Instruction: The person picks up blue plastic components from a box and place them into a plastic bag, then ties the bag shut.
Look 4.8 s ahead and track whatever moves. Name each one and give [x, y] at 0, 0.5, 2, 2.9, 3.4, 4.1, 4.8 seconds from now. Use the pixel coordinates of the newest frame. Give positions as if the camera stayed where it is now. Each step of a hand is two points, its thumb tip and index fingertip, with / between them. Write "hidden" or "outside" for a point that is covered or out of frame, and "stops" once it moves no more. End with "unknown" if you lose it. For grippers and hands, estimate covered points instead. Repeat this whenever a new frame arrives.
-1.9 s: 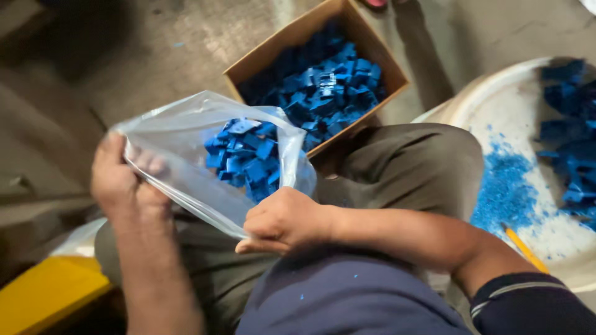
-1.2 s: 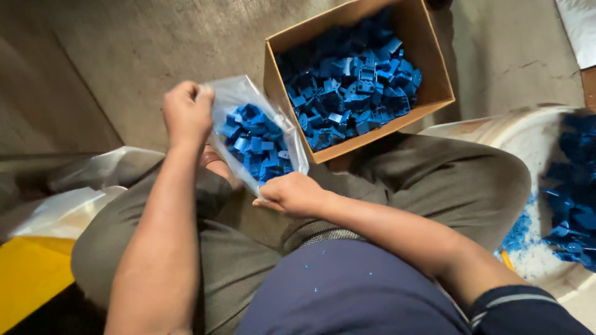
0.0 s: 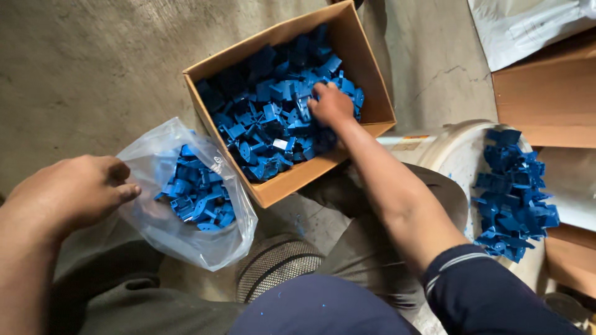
handful of blue plastic components: hidden hidden hidden [276, 112] [279, 98] hidden hidden
left hand: [136, 190]/[121, 176] [145, 187]/[132, 176] [153, 193]/[143, 169] [151, 191]/[137, 174] [154, 188]/[138, 167] [149, 190]/[133, 172] [141, 185]/[126, 160]
right hand: [308, 103]/[315, 92] [307, 105]/[313, 82] [316, 131]/[307, 115] [278, 122]/[275, 109] [279, 92]/[286, 85] [311, 107]/[308, 71] [329, 88]/[330, 70]

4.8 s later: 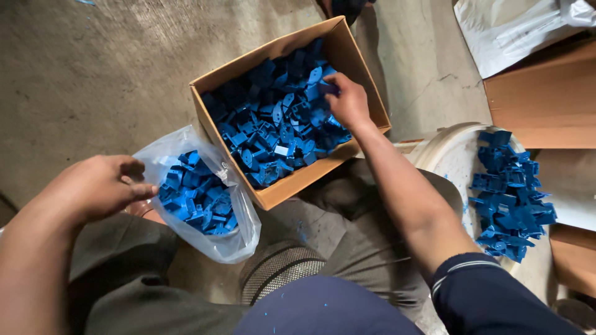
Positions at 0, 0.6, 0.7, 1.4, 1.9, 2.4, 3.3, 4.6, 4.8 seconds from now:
handful of blue plastic components: hidden hidden hidden hidden [284, 72] [255, 131] hidden hidden hidden
handful of blue plastic components: hidden hidden hidden hidden hidden hidden [338, 99] [244, 140] [219, 195]
left hand: [150, 193]/[136, 169] [160, 200]/[144, 174] [162, 201]/[148, 174] [168, 201]/[148, 176] [168, 197]/[148, 174] [166, 191]/[145, 176] [160, 197]/[139, 179] [159, 194]/[138, 174] [158, 195]/[139, 173]
right hand: [327, 96]/[327, 79] [247, 143]/[240, 132] [266, 108]/[268, 95] [300, 80]/[302, 82] [279, 70]/[285, 71] [272, 117]/[262, 120] [344, 107]/[342, 93] [254, 138]/[253, 136] [227, 170]/[230, 166]

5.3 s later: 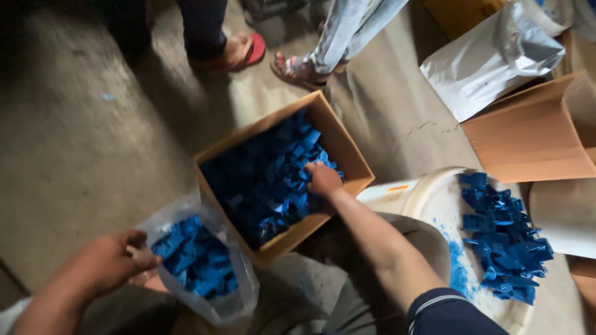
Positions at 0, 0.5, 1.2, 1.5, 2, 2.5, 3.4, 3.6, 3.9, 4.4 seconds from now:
clear plastic bag of blue components: [198, 261] [198, 261] [198, 261] [198, 261] [198, 261] [198, 261] [198, 261] [198, 261] [194, 251] [139, 225]
handful of blue plastic components: [307, 177] [305, 169] [225, 233] hidden hidden hidden hidden hidden hidden hidden
left hand: [158, 259]/[142, 241] [154, 261]/[139, 240] [154, 264]/[142, 244] [167, 261]/[148, 238] [170, 259]/[152, 238] [174, 249]/[156, 230] [202, 267]/[185, 244] [241, 309]/[227, 279] [208, 290]/[202, 291] [35, 197]/[11, 220]
right hand: [310, 184]/[307, 171] [312, 177]/[312, 169] [243, 239]/[246, 227] [283, 202]/[278, 194] [310, 208]/[300, 191] [304, 190]/[300, 186] [341, 223]/[338, 211] [329, 235]/[324, 220] [323, 240]/[318, 222] [329, 239]/[323, 220]

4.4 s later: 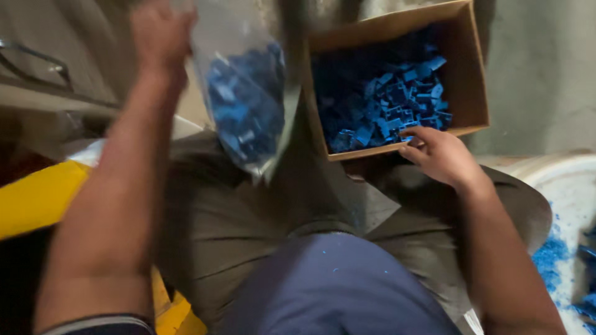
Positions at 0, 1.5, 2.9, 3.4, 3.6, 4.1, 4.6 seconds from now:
clear plastic bag of blue components: [244, 93] [141, 44] stops
clear plastic bag with white print: hidden [108, 156] [303, 189] [246, 189] [230, 186] [292, 175] [324, 174]
left hand: [183, 35]/[168, 49] [155, 170]/[119, 169] [240, 243]/[244, 239] [149, 228]/[166, 230] [113, 189]/[139, 191] [214, 173]/[214, 169] [324, 161]/[339, 135]
right hand: [402, 151]/[403, 133] [392, 143]/[395, 127] [320, 199]/[342, 145] [315, 181]/[322, 153] [336, 165]/[337, 159] [403, 134]/[385, 134] [388, 153]/[365, 146]

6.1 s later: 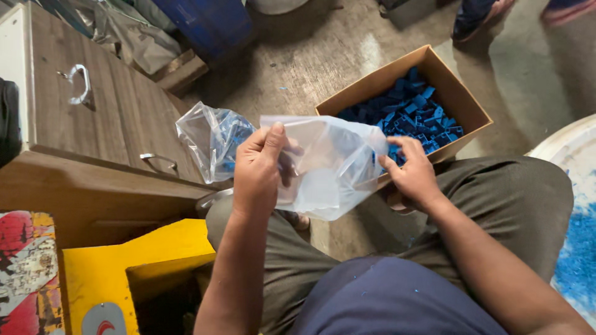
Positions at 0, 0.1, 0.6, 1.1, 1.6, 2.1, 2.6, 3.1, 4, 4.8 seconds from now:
clear plastic bag with white print: [321, 163] [327, 166] [325, 175] [265, 173] [296, 161] [330, 157] [302, 198] [425, 118] [392, 127] [287, 152]
left hand: [276, 124]/[290, 145] [280, 122]/[294, 145] [298, 137]/[279, 154] [176, 153]/[175, 161] [200, 156]/[204, 160] [250, 164]/[245, 161] [329, 162]/[326, 150] [298, 155]/[305, 153] [302, 190]/[313, 193] [331, 198]/[326, 189]
right hand: [376, 158]/[388, 135] [370, 166]/[390, 131] [389, 153]/[387, 143] [384, 148]/[379, 151] [397, 139]/[399, 151] [417, 132]/[421, 128] [339, 174]/[337, 143] [552, 15]/[537, 11] outside/[588, 9] [314, 171]/[314, 175]

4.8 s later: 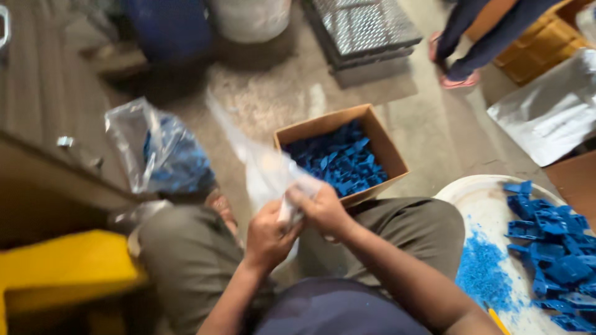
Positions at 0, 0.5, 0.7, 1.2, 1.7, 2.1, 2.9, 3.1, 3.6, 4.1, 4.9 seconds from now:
clear plastic bag with white print: [268, 172] [292, 211] [280, 199] [282, 205] [271, 191] [268, 185] [279, 168] [274, 172] [277, 180] stops
handful of blue plastic components: hidden hidden hidden hidden hidden hidden [359, 150] [319, 174] [270, 185] stops
left hand: [303, 221]/[300, 212] [254, 195]/[257, 201] [219, 178]/[211, 177] [265, 169]/[263, 189] [241, 179]/[242, 192] [227, 156]/[220, 158] [261, 168]/[260, 157] [258, 173]/[262, 158] [253, 180]/[260, 167] stops
right hand: [291, 194]/[288, 199] [333, 186]/[331, 184] [341, 186]/[340, 184] [312, 205]/[305, 196] [292, 223]/[286, 207] [317, 172]/[313, 168] [358, 153]/[355, 144] [325, 169]/[317, 159] [343, 167]/[336, 161] [356, 186]/[352, 182] [355, 178]/[348, 173]

